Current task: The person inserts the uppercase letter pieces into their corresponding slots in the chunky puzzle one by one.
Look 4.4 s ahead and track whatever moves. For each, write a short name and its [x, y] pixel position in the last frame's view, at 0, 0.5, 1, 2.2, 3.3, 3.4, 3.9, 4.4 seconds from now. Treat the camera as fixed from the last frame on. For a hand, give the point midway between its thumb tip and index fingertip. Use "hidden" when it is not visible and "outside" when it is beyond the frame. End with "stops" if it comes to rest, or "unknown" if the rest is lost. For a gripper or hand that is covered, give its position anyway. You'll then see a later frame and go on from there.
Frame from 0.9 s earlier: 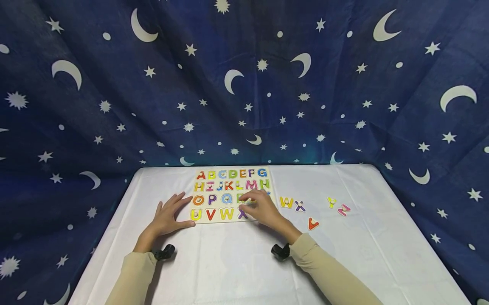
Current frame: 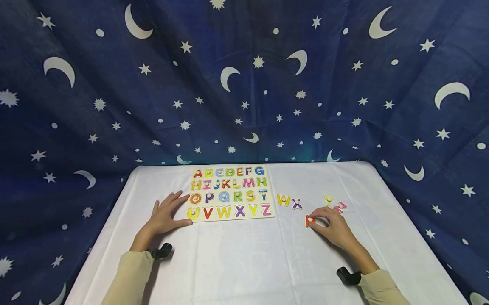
red letter V piece: [309, 221] [309, 221] [309, 221] [282, 205] [212, 203] [210, 205] [208, 212] [207, 212]
right hand: [312, 223] [313, 222] [312, 222] [283, 205] [212, 203] [209, 206] [206, 213] [206, 213]

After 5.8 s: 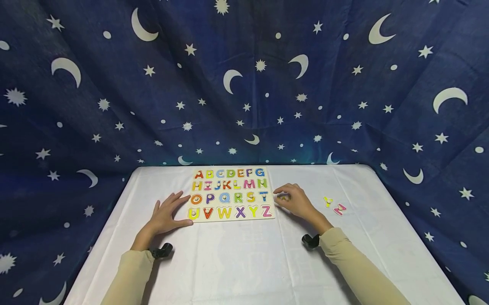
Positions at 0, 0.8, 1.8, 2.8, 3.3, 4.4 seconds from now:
yellow letter W piece: hidden [282, 201] [265, 190] [224, 207] [222, 211] [223, 212]
right hand: [276, 199] [285, 203] [267, 192] [225, 208] [225, 214] [227, 210]

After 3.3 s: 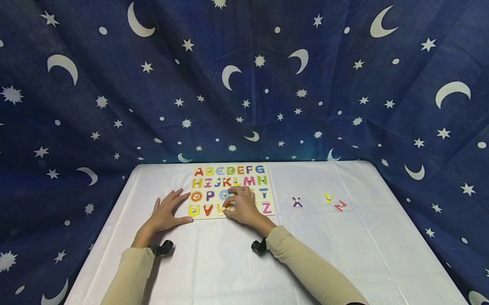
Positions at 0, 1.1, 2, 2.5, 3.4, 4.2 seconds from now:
purple letter X piece: [297, 202] [297, 202] [297, 202] [296, 202] [287, 198] [241, 206]
right hand: [225, 211] [227, 207] [287, 195] [298, 203] [289, 199] [245, 206]

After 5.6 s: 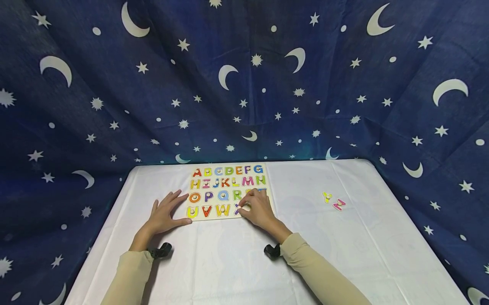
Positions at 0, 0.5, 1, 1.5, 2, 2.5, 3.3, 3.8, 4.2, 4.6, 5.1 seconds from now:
yellow letter Y piece: [327, 197] [327, 197] [327, 196] [327, 196] [328, 196] [327, 196] [281, 187] [255, 201] [251, 206] stops
right hand: [240, 210] [267, 197] [317, 192] [332, 198] [331, 199] [331, 198] [284, 189] [259, 202] [254, 209] stops

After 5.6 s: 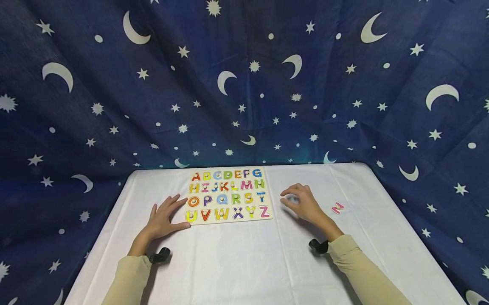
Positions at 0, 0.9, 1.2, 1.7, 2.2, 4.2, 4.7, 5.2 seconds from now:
pink letter Z piece: [337, 208] [336, 207] [336, 208] [336, 207] [336, 208] [265, 207] stops
right hand: [283, 200] [340, 204] [340, 208] [341, 209] [341, 210] [266, 210] stops

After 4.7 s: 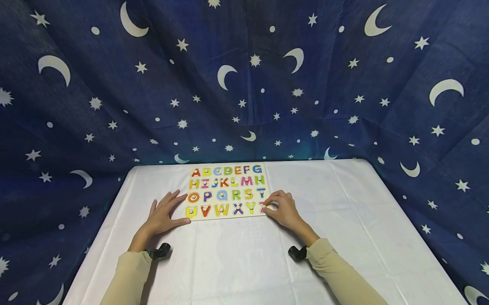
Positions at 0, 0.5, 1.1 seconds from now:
right hand: [265, 209] [265, 210] [274, 193]

